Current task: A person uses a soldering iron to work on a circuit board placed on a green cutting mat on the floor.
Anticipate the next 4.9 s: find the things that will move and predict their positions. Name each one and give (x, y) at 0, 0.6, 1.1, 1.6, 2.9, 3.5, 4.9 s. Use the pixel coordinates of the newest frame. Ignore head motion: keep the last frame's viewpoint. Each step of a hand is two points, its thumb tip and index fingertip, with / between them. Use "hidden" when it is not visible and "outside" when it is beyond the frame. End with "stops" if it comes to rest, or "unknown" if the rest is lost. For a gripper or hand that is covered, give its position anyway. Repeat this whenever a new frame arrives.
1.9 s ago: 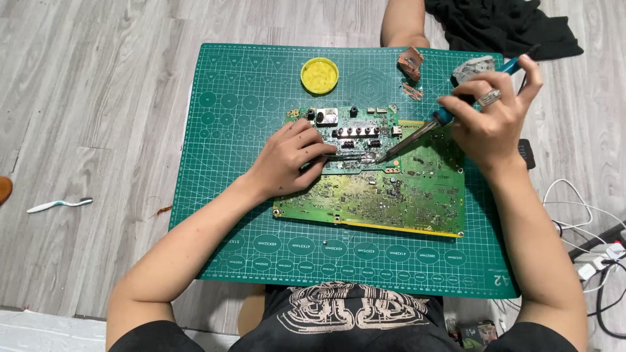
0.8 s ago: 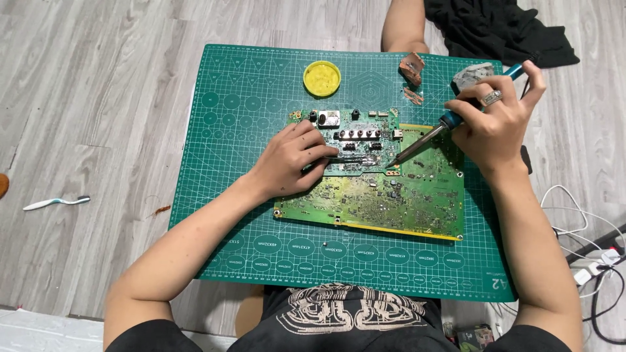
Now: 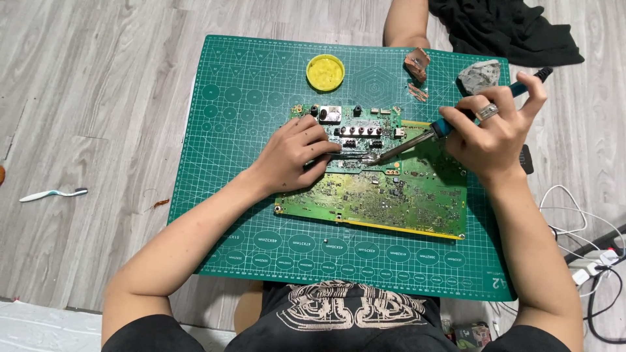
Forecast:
metal tweezers: (342, 153) (299, 117) (322, 135) (330, 139) (287, 101) (291, 106) (292, 108)
left hand: (326, 156)/(337, 148) (295, 120)/(301, 117) (315, 133)/(314, 133) (326, 136)/(324, 135) (278, 107)/(281, 99) (283, 109)/(287, 104) (283, 112)/(280, 114)

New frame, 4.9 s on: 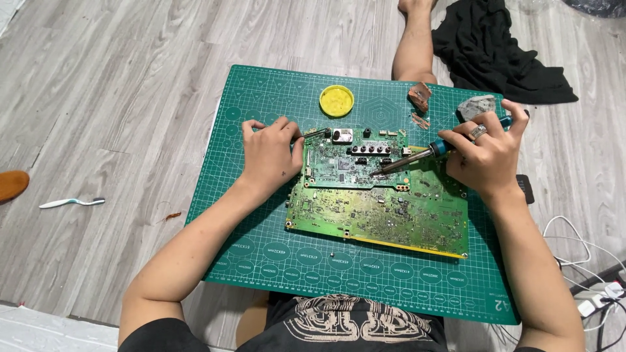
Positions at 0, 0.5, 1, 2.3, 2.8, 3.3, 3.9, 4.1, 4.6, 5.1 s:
metal tweezers: (305, 135) (303, 133) (303, 137) (305, 137) (305, 139) (304, 140) (298, 132) (308, 130) (314, 153) (330, 164)
left hand: (297, 138)/(294, 140) (297, 134)/(296, 135) (301, 139)/(298, 140) (301, 140)/(296, 142) (301, 143)/(297, 144) (301, 141)/(298, 144) (298, 133)/(296, 135) (308, 133)/(308, 133) (326, 150)/(326, 147) (327, 165)/(327, 161)

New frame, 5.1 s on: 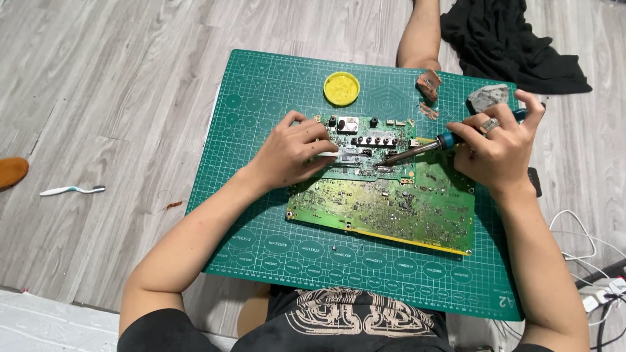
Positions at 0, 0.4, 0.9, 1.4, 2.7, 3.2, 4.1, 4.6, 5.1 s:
metal tweezers: (335, 154) (340, 157) (347, 157) (345, 156) (330, 135) stops
left hand: (332, 155)/(331, 151) (335, 155)/(335, 154) (342, 158)/(343, 155) (342, 154)/(340, 155) (325, 122)/(324, 130) (328, 128)/(325, 133) (325, 137)/(323, 139) stops
right hand: (468, 129)/(450, 122) (472, 128)/(455, 125) (473, 127)/(454, 125) (467, 125)/(452, 124) (480, 138)/(456, 134) stops

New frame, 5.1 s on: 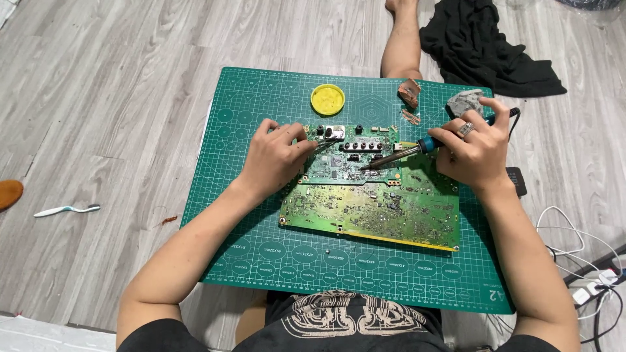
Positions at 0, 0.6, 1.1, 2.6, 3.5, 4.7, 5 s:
metal tweezers: (318, 145) (304, 129) (300, 130) (301, 137) (300, 135) (296, 134) (295, 138)
left hand: (313, 143)/(312, 146) (299, 133)/(299, 127) (296, 132)/(290, 131) (297, 141)/(298, 144) (295, 141)/(294, 146) (292, 138)/(288, 139) (292, 137)/(290, 139)
right hand: (456, 141)/(436, 135) (445, 130)/(431, 129) stops

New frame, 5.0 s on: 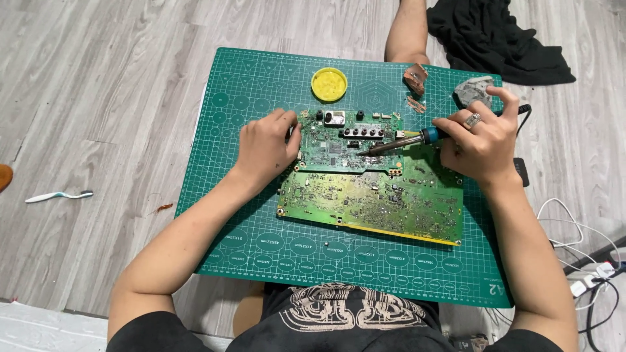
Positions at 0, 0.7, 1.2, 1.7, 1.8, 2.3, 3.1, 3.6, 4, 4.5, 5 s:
teal-handled soldering iron: (432, 134) (435, 132) (435, 133) (435, 132) (434, 134) (433, 138) (434, 137) (434, 137) (434, 141) (437, 140) (455, 120)
metal tweezers: (295, 125) (304, 120) (330, 138) (332, 143) (331, 143) (311, 121) (298, 121) (302, 122) (311, 126) (316, 134) (317, 134)
small green circuit board with connectors: (350, 142) (349, 143) (350, 141) (349, 144) (348, 145) (350, 148) (350, 147) (350, 148) (359, 153) (367, 158) (367, 161)
left hand: (293, 125)/(290, 127) (303, 117)/(301, 115) (324, 138)/(328, 131) (328, 139)/(325, 140) (328, 140)/(325, 142) (310, 121)/(310, 121) (298, 124)/(293, 122) (298, 122)/(294, 125) (308, 126)/(306, 125) (314, 133)/(311, 128) (315, 136)/(315, 133)
right hand: (455, 121)/(436, 120) (456, 125)/(437, 120) (454, 125)/(437, 120) (463, 133)/(441, 124) (462, 132)/(440, 123) (459, 134)/(437, 128) (455, 125)/(437, 124) (453, 126)/(436, 124) (453, 125)/(436, 126) (452, 126)/(437, 127) (471, 127)/(461, 114)

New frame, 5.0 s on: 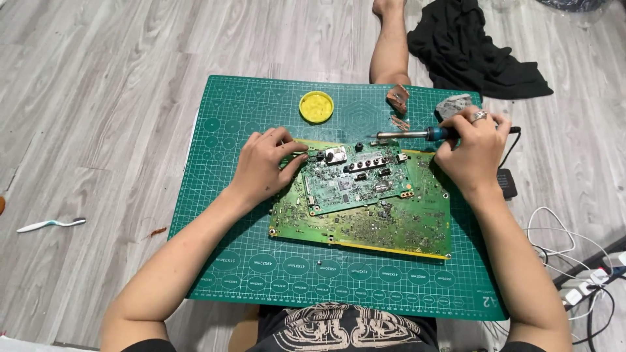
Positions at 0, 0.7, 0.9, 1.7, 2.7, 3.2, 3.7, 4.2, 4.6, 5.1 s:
teal-handled soldering iron: (438, 134) (436, 141) (438, 142) (421, 147) (427, 159) (436, 159) (428, 158) (427, 160) (431, 157) (434, 156)
metal tweezers: (307, 153) (309, 153) (311, 154) (305, 151) (321, 183) stops
left hand: (305, 155)/(305, 152) (306, 154)/(306, 152) (308, 155)/(308, 153) (301, 151)/(301, 152) (315, 182)/(318, 176) stops
right hand: (454, 140)/(443, 128) (453, 146)/(441, 136) (450, 146)/(439, 136) (438, 132)/(423, 132) (439, 140)/(426, 142) (445, 136)/(437, 146) (435, 138)/(425, 141) (434, 139)/(425, 142) (433, 135)/(429, 140) (439, 129)/(431, 140)

